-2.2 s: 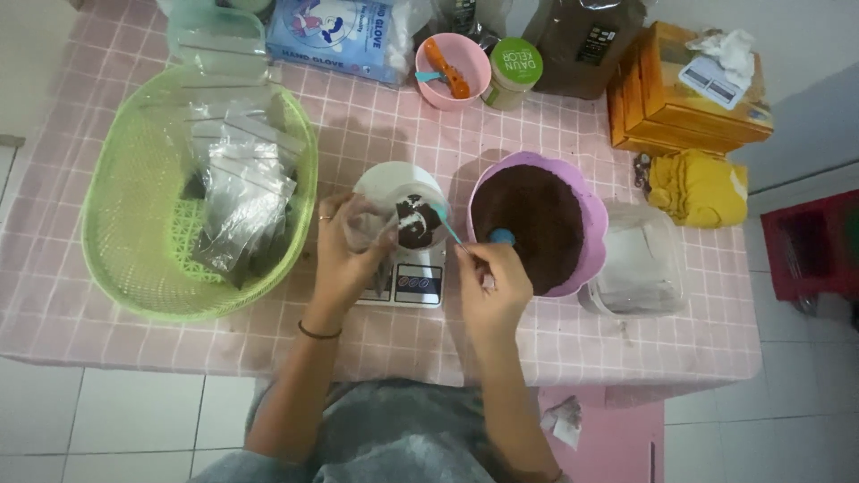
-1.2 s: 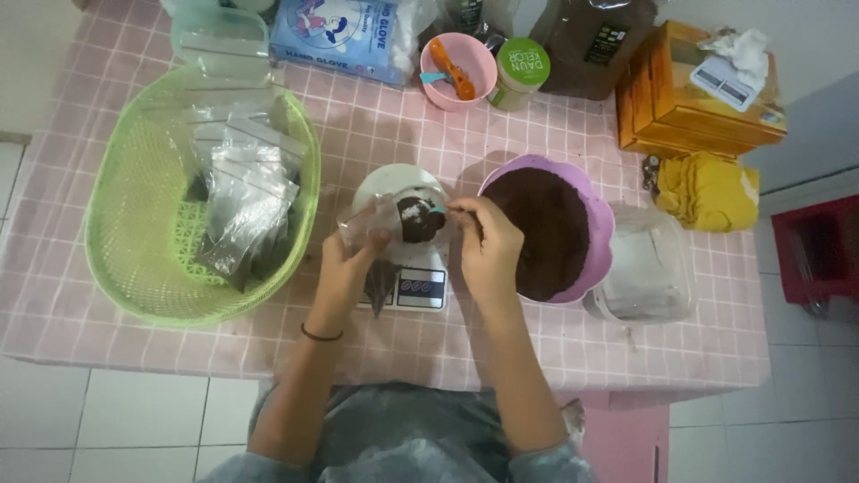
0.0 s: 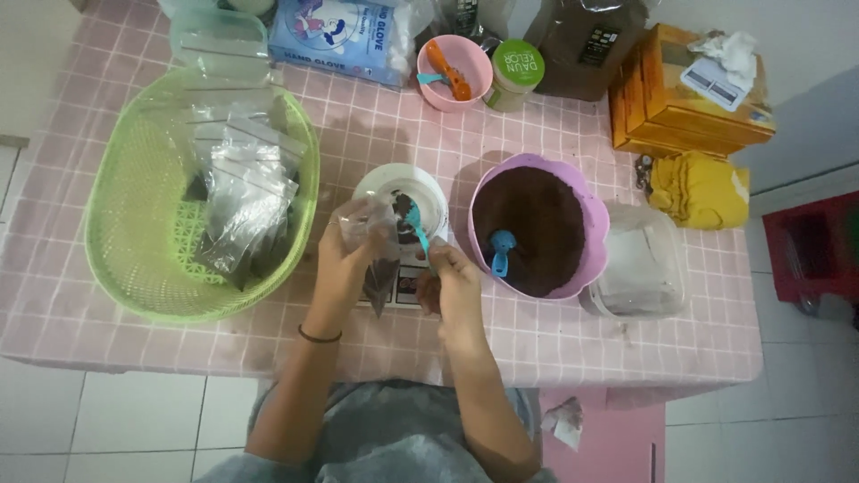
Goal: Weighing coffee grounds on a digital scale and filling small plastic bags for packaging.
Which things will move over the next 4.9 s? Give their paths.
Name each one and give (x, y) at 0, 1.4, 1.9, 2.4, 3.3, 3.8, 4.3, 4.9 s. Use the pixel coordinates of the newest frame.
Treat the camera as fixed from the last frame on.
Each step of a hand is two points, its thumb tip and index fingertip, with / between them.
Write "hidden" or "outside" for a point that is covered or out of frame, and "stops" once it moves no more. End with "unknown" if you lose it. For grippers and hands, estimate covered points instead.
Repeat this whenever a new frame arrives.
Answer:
small turquoise plastic spoon: (420, 233) (481, 221) (411, 232) (423, 239) (408, 252) (428, 234) (429, 250) (436, 234)
small clear zip bag with coffee grounds: (372, 250) (369, 231) (363, 236) (372, 242) (379, 241) (379, 240) (386, 236) (380, 231)
left hand: (392, 227)/(375, 202) (400, 235)/(380, 205) (388, 212)/(370, 208) (393, 217)/(381, 193) (402, 235)/(390, 198) (399, 234)/(393, 212) (413, 242)/(384, 225) (399, 244)/(383, 223)
right hand: (434, 253)/(422, 257) (498, 252)/(495, 232) (426, 248)/(417, 235) (435, 255)/(431, 246) (414, 263)/(412, 251) (440, 259)/(437, 246) (454, 281)/(450, 279) (450, 279)/(458, 274)

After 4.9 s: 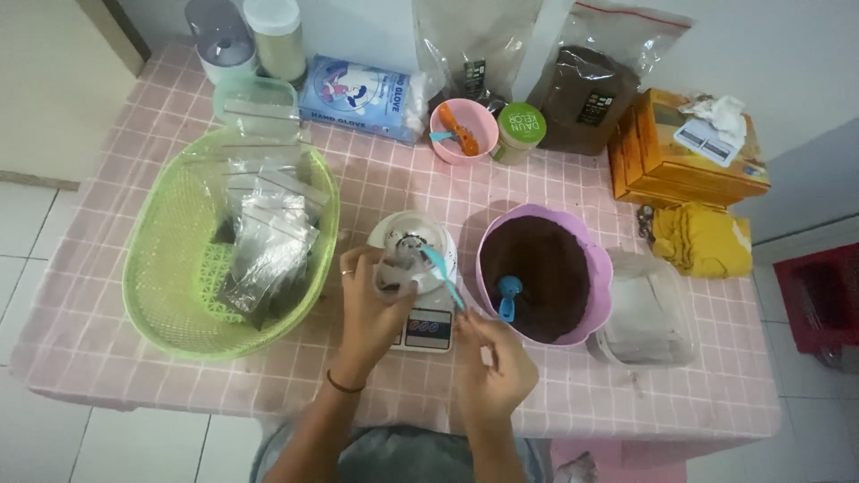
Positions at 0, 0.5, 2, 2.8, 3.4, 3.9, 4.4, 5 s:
small turquoise plastic spoon: (447, 279) (442, 260) (449, 271) (438, 297) (508, 285) stops
small clear zip bag with coffee grounds: (395, 275) (386, 270) (394, 275) (404, 284) (406, 284) (429, 303) (427, 308) (428, 353)
left hand: (412, 287)/(397, 267) (407, 269)/(401, 247) (413, 281)/(405, 244) (424, 296)/(408, 263) (419, 307)/(406, 266) (434, 323)/(435, 275) (408, 321)/(406, 274) (402, 327)/(414, 282)
right hand: (460, 322)/(467, 317) (445, 281)/(442, 274) (464, 302)/(463, 304) (455, 331)/(457, 324) (501, 293)/(504, 294) (445, 305)/(464, 283) (458, 323)/(462, 328) (439, 356)/(432, 349)

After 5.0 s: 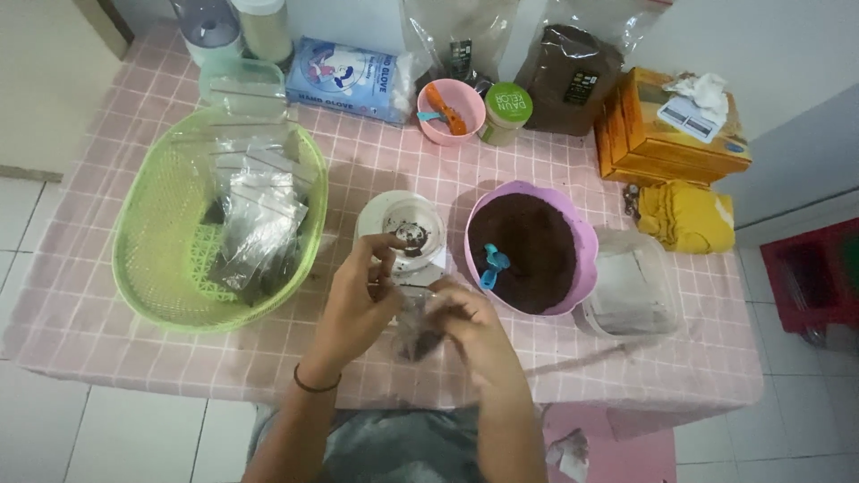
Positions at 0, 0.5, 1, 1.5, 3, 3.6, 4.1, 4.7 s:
small clear zip bag with coffee grounds: (417, 319) (426, 282) (420, 282) (419, 286) (447, 291) (425, 278) (444, 275) (408, 260)
left hand: (391, 295)/(402, 250) (410, 280)/(414, 277) (401, 269)/(401, 268) (410, 271)/(421, 282) (418, 300)/(434, 263) (395, 280)/(414, 254) (393, 242)/(408, 229) (408, 269)/(406, 222)
right hand: (428, 324)/(421, 316) (428, 294)/(446, 308) (447, 270)/(441, 281) (450, 274)/(437, 283) (483, 291)/(500, 280) (459, 300)/(468, 299) (464, 259)/(497, 255) (435, 263)/(420, 257)

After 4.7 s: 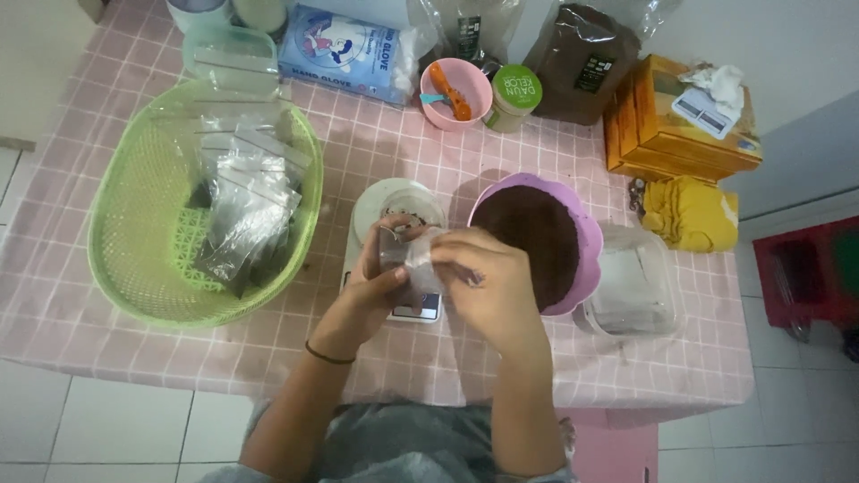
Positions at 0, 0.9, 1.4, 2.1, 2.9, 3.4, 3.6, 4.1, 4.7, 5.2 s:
small clear zip bag with coffee grounds: (408, 262) (354, 240) (368, 239) (447, 221) (501, 214) (497, 216) (495, 218) (495, 216) (501, 232) (515, 228)
small clear plastic bowl: (409, 217) (413, 213) (414, 221) (569, 191) (622, 188) (620, 191) (635, 187) (626, 188) (625, 179) (583, 184)
left hand: (408, 274)/(405, 218) (339, 245)/(343, 203) (345, 243)/(352, 209) (426, 219)/(434, 191) (484, 209)/(493, 192) (485, 213)/(492, 195) (480, 214)/(487, 196) (480, 217)/(487, 196) (478, 248)/(489, 240) (514, 256)/(477, 213)
right hand: (437, 267)/(421, 261) (417, 238)/(441, 221) (428, 242)/(429, 241) (594, 208)/(603, 190) (635, 210)/(647, 201) (633, 215)/(647, 211) (639, 214)/(653, 209) (634, 215)/(650, 208) (640, 207)/(656, 210) (591, 230)/(606, 231)

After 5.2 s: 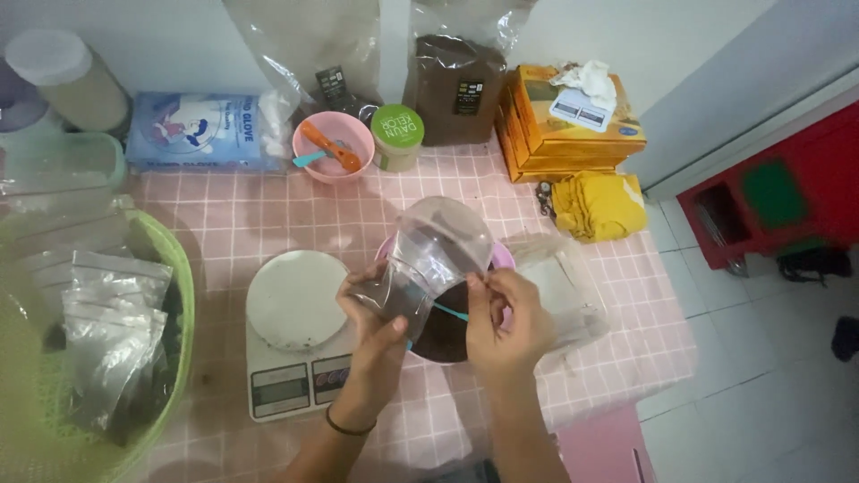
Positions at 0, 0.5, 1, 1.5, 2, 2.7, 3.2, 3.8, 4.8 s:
small clear zip bag with coffee grounds: (405, 288) (383, 293) (231, 316) (192, 343) (276, 351) (304, 372) (324, 392) (310, 374) (308, 413)
small clear plastic bowl: (444, 241) (438, 259) (301, 294) (285, 305) (289, 316) stops
left hand: (408, 322)/(365, 280) (365, 319)/(348, 278) (197, 315)/(197, 298) (219, 338)/(167, 326) (215, 392)/(254, 361) (273, 379)/(252, 392) (312, 423)/(309, 346) (301, 380)/(291, 357) (309, 423)/(294, 404)
right hand: (473, 281)/(488, 278) (475, 288)/(494, 290) (328, 318)/(359, 299) (328, 328)/(316, 322) (326, 370)/(329, 352) (334, 368)/(343, 367) (359, 359)/(386, 364) (368, 366)/(390, 349) (356, 374)/(334, 373)

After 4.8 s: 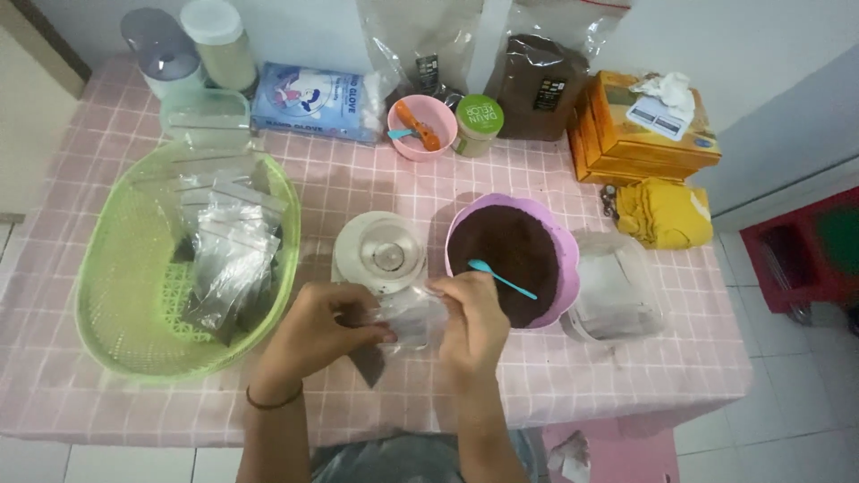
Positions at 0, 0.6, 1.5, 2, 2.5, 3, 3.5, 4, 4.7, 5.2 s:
small clear zip bag with coffee grounds: (399, 325) (405, 308) (399, 305) (407, 291) (419, 279) (417, 284) (417, 313) (417, 310) (417, 294) (419, 296)
left hand: (392, 340)/(381, 322) (391, 331)/(382, 316) (390, 315)/(376, 308) (390, 306)/(378, 293) (380, 286)/(378, 279) (382, 283)/(379, 273) (401, 321)/(405, 309) (412, 317)/(410, 296) (382, 274)/(382, 272) (388, 279)/(385, 277)
right hand: (450, 290)/(429, 289) (447, 285)/(452, 315) (439, 300)/(448, 293) (456, 289)/(462, 278) (476, 282)/(508, 254) (464, 281)/(489, 253) (418, 297)/(436, 270) (429, 292)/(437, 296) (457, 279)/(457, 279) (455, 285)/(464, 288)

